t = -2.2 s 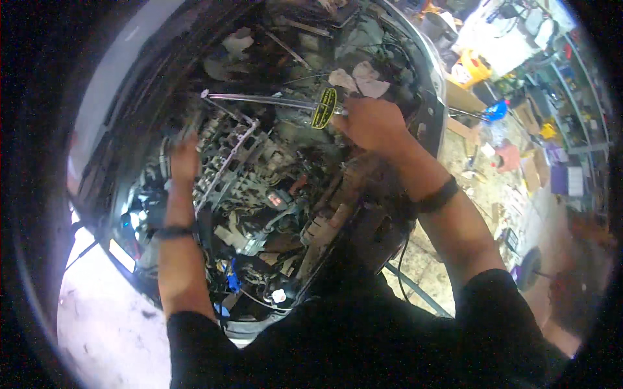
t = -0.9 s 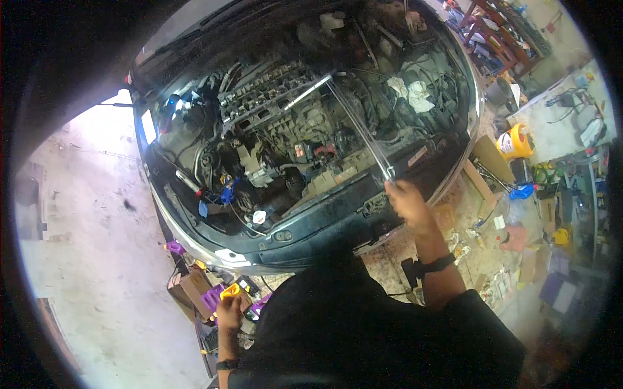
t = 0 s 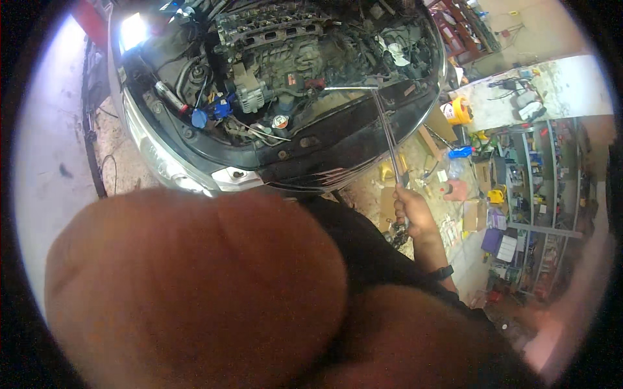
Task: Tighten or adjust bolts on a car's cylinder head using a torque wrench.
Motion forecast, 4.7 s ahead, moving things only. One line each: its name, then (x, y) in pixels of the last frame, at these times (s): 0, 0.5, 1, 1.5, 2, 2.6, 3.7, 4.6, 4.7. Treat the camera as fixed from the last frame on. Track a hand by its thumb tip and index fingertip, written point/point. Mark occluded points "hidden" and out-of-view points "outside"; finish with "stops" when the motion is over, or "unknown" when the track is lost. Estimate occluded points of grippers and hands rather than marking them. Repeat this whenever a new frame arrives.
beam torque wrench with socket extension: (388, 138) (386, 100) (367, 41) (347, 42) (352, 43) (330, 4) stops
left hand: (392, 301)/(404, 302) (197, 104)/(186, 102) (168, 98)/(161, 97) (163, 102)/(156, 94) (153, 90)/(148, 86) (156, 89)/(151, 91) (158, 89)/(153, 91) stops
right hand: (399, 184)/(396, 197) (384, 146)/(384, 159) (371, 101)/(375, 111) (353, 90)/(357, 99) (362, 95)/(371, 95) (323, 13)/(326, 12) (280, 22)/(279, 21) stops

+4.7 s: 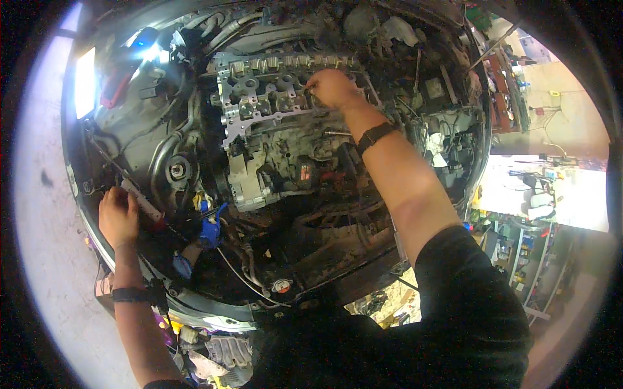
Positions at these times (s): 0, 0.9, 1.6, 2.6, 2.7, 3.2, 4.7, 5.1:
beam torque wrench with socket extension: (396, 238) hidden (389, 191) (408, 65) (403, 63) (402, 54) (483, 66) (462, 65)
left hand: (129, 193)/(121, 194) (126, 194)/(118, 192) (127, 193)/(117, 191) (126, 194)/(119, 193) (126, 194)/(117, 195) (126, 194)/(118, 194) (350, 53)/(335, 42) (344, 55)/(328, 46)
right hand: (311, 91)/(309, 85) (308, 88)/(314, 85) (372, 168)/(373, 176) (397, 68)/(402, 68) (393, 67)/(398, 67) (386, 63)/(396, 60) (435, 70)/(435, 51) (427, 73)/(426, 62)

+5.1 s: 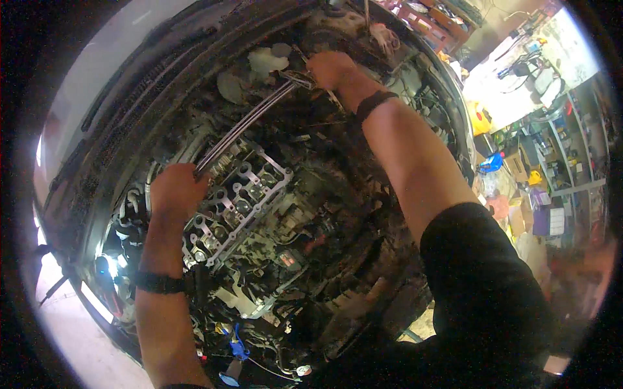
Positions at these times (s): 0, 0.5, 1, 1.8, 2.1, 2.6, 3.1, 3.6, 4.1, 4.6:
beam torque wrench with socket extension: (255, 115) (265, 117) (269, 123) (273, 134) (275, 131) (274, 133) (278, 131) (283, 139) stops
left hand: (205, 178)/(190, 181) (198, 182)/(188, 177) (199, 184)/(190, 178) (204, 184)/(196, 179) (199, 178)/(191, 172) (191, 185)/(187, 184) (197, 180)/(193, 175) (192, 185)/(188, 178) stops
right hand: (319, 81)/(311, 69) (339, 85)/(336, 81) (349, 95)/(347, 89) (368, 105)/(367, 96) (368, 102)/(369, 94) (359, 102)/(359, 95) (371, 104)/(370, 99) (373, 119)/(374, 115) (382, 128)/(382, 122) (381, 122)/(378, 114)

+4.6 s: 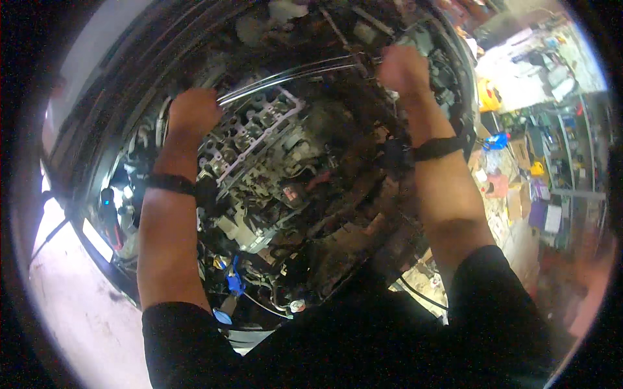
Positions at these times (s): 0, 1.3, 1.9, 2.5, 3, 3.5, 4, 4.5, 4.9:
beam torque wrench with socket extension: (302, 71) (277, 69) (269, 39) (255, 43) (258, 40) (259, 44) (265, 54) (273, 51) (280, 59)
left hand: (212, 107)/(206, 105) (201, 123)/(187, 117) (226, 133)/(216, 134) (216, 127)/(207, 129) (222, 125)/(211, 125) (215, 114)/(211, 121) (217, 123)/(209, 125) (189, 113)/(187, 111) (204, 67)/(200, 66)
right hand: (391, 64)/(389, 59) (371, 44)/(368, 37) (348, 20)/(357, 6) (321, 24)/(329, 7) (329, 22)/(337, 11) (336, 23)/(343, 11) (347, 45)/(363, 33) (362, 40)/(350, 25) (368, 60)/(365, 45)

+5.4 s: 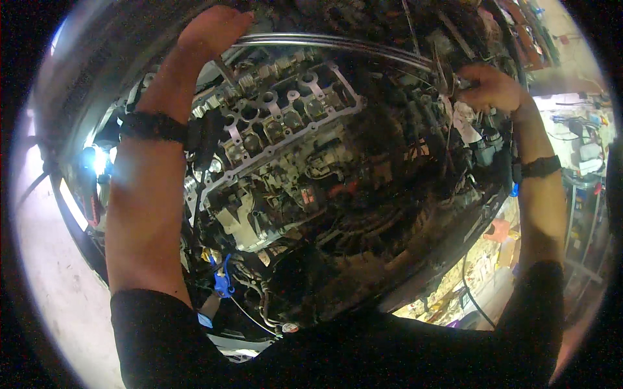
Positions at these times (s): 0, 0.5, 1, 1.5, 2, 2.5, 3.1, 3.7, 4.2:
beam torque wrench with socket extension: (360, 48) (366, 54) (370, 68) (363, 82) (356, 108) (367, 107) (363, 77) (351, 59) (348, 52)
left hand: (233, 26)/(240, 15) (249, 16)/(241, 15) (273, 2)/(251, 14) (271, 5)/(251, 12) (272, 4)/(257, 11) (277, 15)/(259, 16) (230, 369)/(227, 369) (289, 385)/(288, 387) outside
right hand: (464, 95)/(458, 76) (459, 114)/(466, 104) (456, 135)/(472, 131) (441, 167)/(464, 166) (422, 206)/(447, 212) (442, 193)/(457, 189) (437, 139)/(449, 121) (424, 112)/(432, 98) (427, 110)/(444, 77)

